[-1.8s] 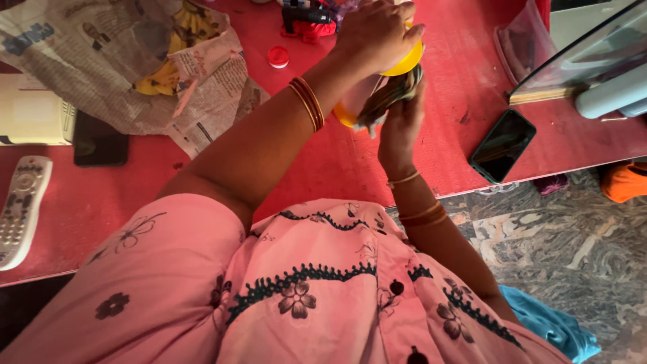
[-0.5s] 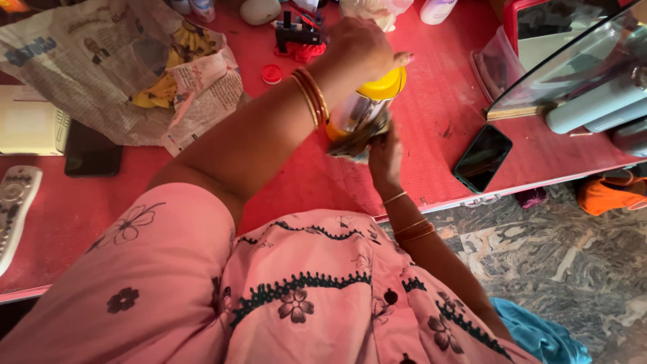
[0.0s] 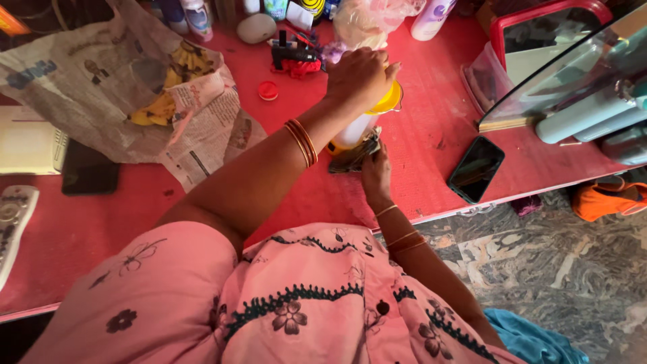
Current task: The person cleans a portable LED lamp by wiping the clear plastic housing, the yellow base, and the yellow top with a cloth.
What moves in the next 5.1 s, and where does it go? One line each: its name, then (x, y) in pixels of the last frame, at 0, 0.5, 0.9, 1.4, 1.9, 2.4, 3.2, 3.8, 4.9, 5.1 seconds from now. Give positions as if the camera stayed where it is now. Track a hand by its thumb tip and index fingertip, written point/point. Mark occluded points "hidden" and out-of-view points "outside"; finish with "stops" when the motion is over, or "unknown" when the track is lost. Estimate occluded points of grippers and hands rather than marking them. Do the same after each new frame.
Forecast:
yellow portable LED lamp: (362, 119) (360, 113) (361, 110) (356, 116) (356, 130) (369, 102) (359, 116) (359, 113) (360, 109) (359, 107)
dark striped cloth: (354, 155) (351, 149) (367, 149) (376, 93) (380, 76) (369, 111) (364, 64) (367, 97) (401, 75) (382, 79)
left hand: (399, 66)/(382, 66) (391, 57)/(377, 53) (390, 44)/(383, 45) (376, 127)/(373, 73) (377, 120)/(370, 82) (373, 118)/(369, 84) (385, 126)/(368, 84) (380, 119)/(366, 77) (381, 124)/(364, 73) (382, 122)/(366, 68)
right hand: (373, 142)/(380, 122) (369, 144)/(372, 128) (399, 138)/(392, 127) (389, 73)/(392, 67) (349, 68)/(365, 60) (358, 118)/(365, 103) (361, 69)/(378, 57) (367, 103)/(378, 80) (411, 42)/(401, 31) (382, 65)/(377, 54)

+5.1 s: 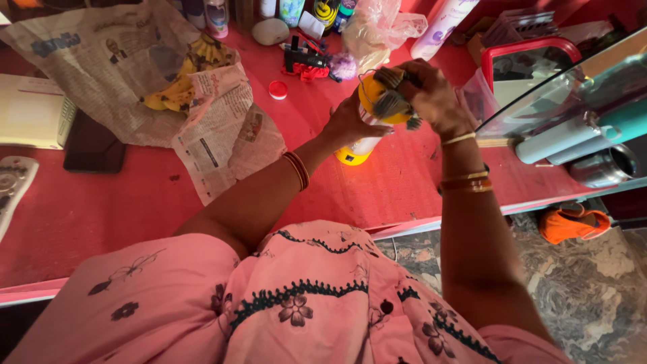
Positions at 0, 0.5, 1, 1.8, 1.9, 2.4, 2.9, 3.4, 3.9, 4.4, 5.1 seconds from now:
yellow portable LED lamp: (369, 119) (367, 120) (371, 120) (374, 122) (374, 123) (368, 131) (373, 131) (373, 112) (374, 125) (375, 129) (380, 128)
dark striped cloth: (394, 96) (383, 114) (410, 180) (373, 170) (370, 157) (382, 174) (351, 175) (379, 188) (376, 169) (361, 176) (341, 186)
left hand: (389, 135)/(378, 85) (385, 133)/(373, 86) (368, 120)/(385, 46) (406, 109)/(398, 87) (407, 110)/(396, 89) (410, 107)/(394, 89) (422, 97)/(401, 72) (359, 107)/(415, 85) (417, 111)/(406, 91) (419, 106)/(408, 90) (424, 108)/(411, 91)
right hand: (396, 84)/(392, 73) (399, 109)/(412, 107) (414, 161)/(416, 151) (329, 158)/(326, 142) (330, 156)/(323, 138) (389, 160)/(386, 149) (354, 166)/(363, 145) (405, 172)/(412, 157) (380, 144)/(384, 123) (317, 165)/(314, 155) (332, 154)/(325, 141)

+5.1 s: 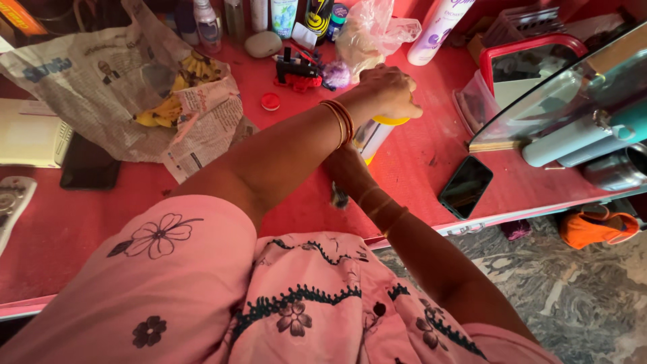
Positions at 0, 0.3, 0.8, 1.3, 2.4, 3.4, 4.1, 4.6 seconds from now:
yellow portable LED lamp: (374, 133) (375, 133) (367, 132) (367, 132) (375, 128) (378, 115) (383, 125) (381, 128)
dark striped cloth: (340, 192) (352, 172) (419, 139) (380, 155) (386, 157) (389, 177) (363, 148) (376, 174)
left hand: (417, 112)/(404, 94) (417, 113)/(405, 97) (409, 119)/(402, 104) (407, 126)/(405, 108) (416, 101)/(405, 87) (408, 64)/(382, 52) (422, 89)/(403, 65) (421, 119)/(421, 101)
right hand: (329, 160)/(322, 148) (353, 181)/(338, 165) (431, 131)/(425, 119) (378, 121)/(370, 121) (388, 146)/(388, 137) (371, 170)/(387, 152) (339, 162)/(335, 146) (385, 187)/(376, 173)

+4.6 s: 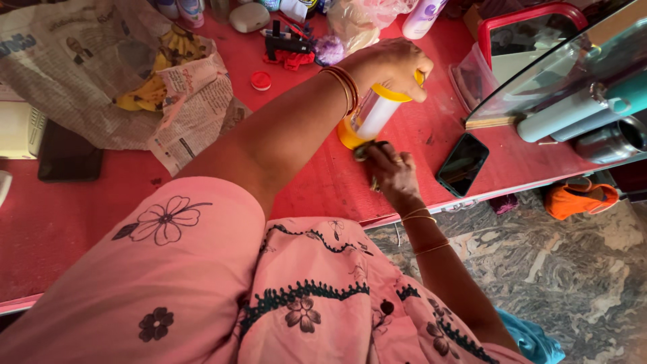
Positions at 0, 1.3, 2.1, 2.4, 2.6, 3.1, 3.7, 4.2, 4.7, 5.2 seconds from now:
yellow portable LED lamp: (376, 109) (371, 110) (360, 110) (359, 108) (351, 116) (357, 123) (355, 111) (351, 106) stops
dark striped cloth: (370, 158) (388, 180) stops
left hand: (419, 100)/(419, 80) (413, 103)/(415, 83) (421, 110)/(400, 78) (376, 112)/(385, 80) (377, 130)/(407, 81) (412, 107)/(396, 62) (404, 86)/(397, 80) (393, 56)/(391, 53) outside (355, 111)/(383, 52)
right hand: (380, 171)/(370, 157) (414, 164)/(411, 153) (413, 163)/(410, 152) (412, 164)/(410, 153) (412, 165)/(409, 154) stops

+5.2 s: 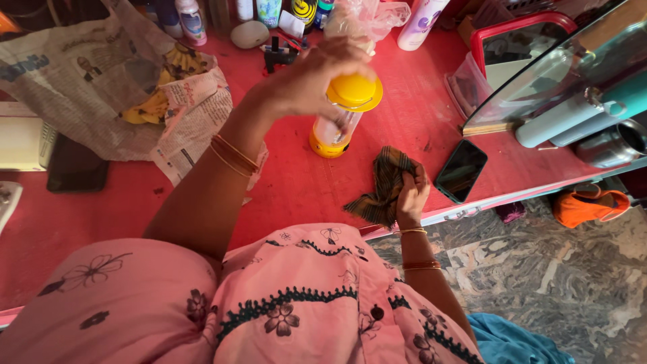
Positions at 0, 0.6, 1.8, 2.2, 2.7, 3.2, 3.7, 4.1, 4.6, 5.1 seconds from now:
yellow portable LED lamp: (342, 115) (342, 115) (354, 147) (362, 159) (359, 157) (362, 142) (348, 136) (353, 142) (349, 139) (353, 134)
dark striped cloth: (384, 188) (384, 188) (372, 187) (371, 192) (369, 187) (379, 125) (359, 166) (360, 149) (366, 152) (349, 142)
left hand: (347, 118)/(370, 62) (363, 125)/(370, 67) (357, 138)/(377, 107) (363, 157)/(391, 125) (369, 158)/(387, 122) (388, 147)/(375, 103) (363, 124)/(357, 90) (331, 167)/(349, 100) (335, 165)/(337, 96) (352, 139)/(324, 96)
right hand: (406, 172)/(402, 162) (405, 172)/(401, 162) (389, 173)/(383, 159) (381, 151)/(377, 135) (380, 146)/(374, 136) (358, 154)/(375, 123) (370, 131)/(374, 118) (362, 119)/(361, 107) (374, 138)/(375, 123) (353, 141)/(360, 120)

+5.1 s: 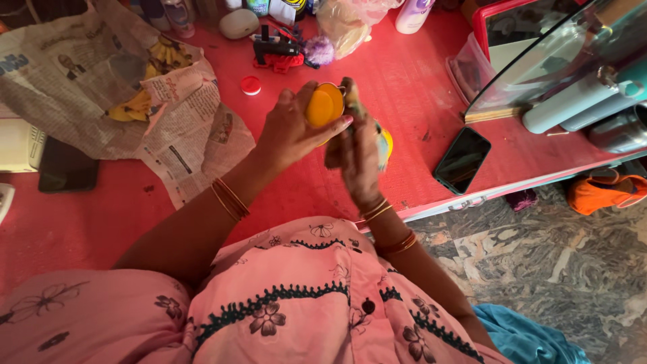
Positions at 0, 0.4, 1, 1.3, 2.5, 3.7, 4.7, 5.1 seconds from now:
yellow portable LED lamp: (349, 123) (344, 128) (334, 131) (339, 130) (345, 129) (346, 149) (357, 159) (354, 147)
dark striped cloth: (344, 131) (371, 149) (353, 137) (367, 144) (362, 156) (373, 167) (391, 144) (391, 117)
left hand: (347, 128)/(317, 84) (340, 125)/(321, 88) (336, 121)/(327, 95) (337, 114)/(319, 84) (345, 141)/(322, 76) (347, 152)/(344, 121) (337, 111)/(363, 107) (344, 104)/(350, 92)
right hand: (347, 130)/(354, 108) (384, 123)/(379, 118) (354, 130)/(359, 118) (367, 127)/(371, 116) (368, 117)/(363, 106) (372, 148)/(362, 141) (391, 107)/(385, 88) (381, 127)/(386, 99)

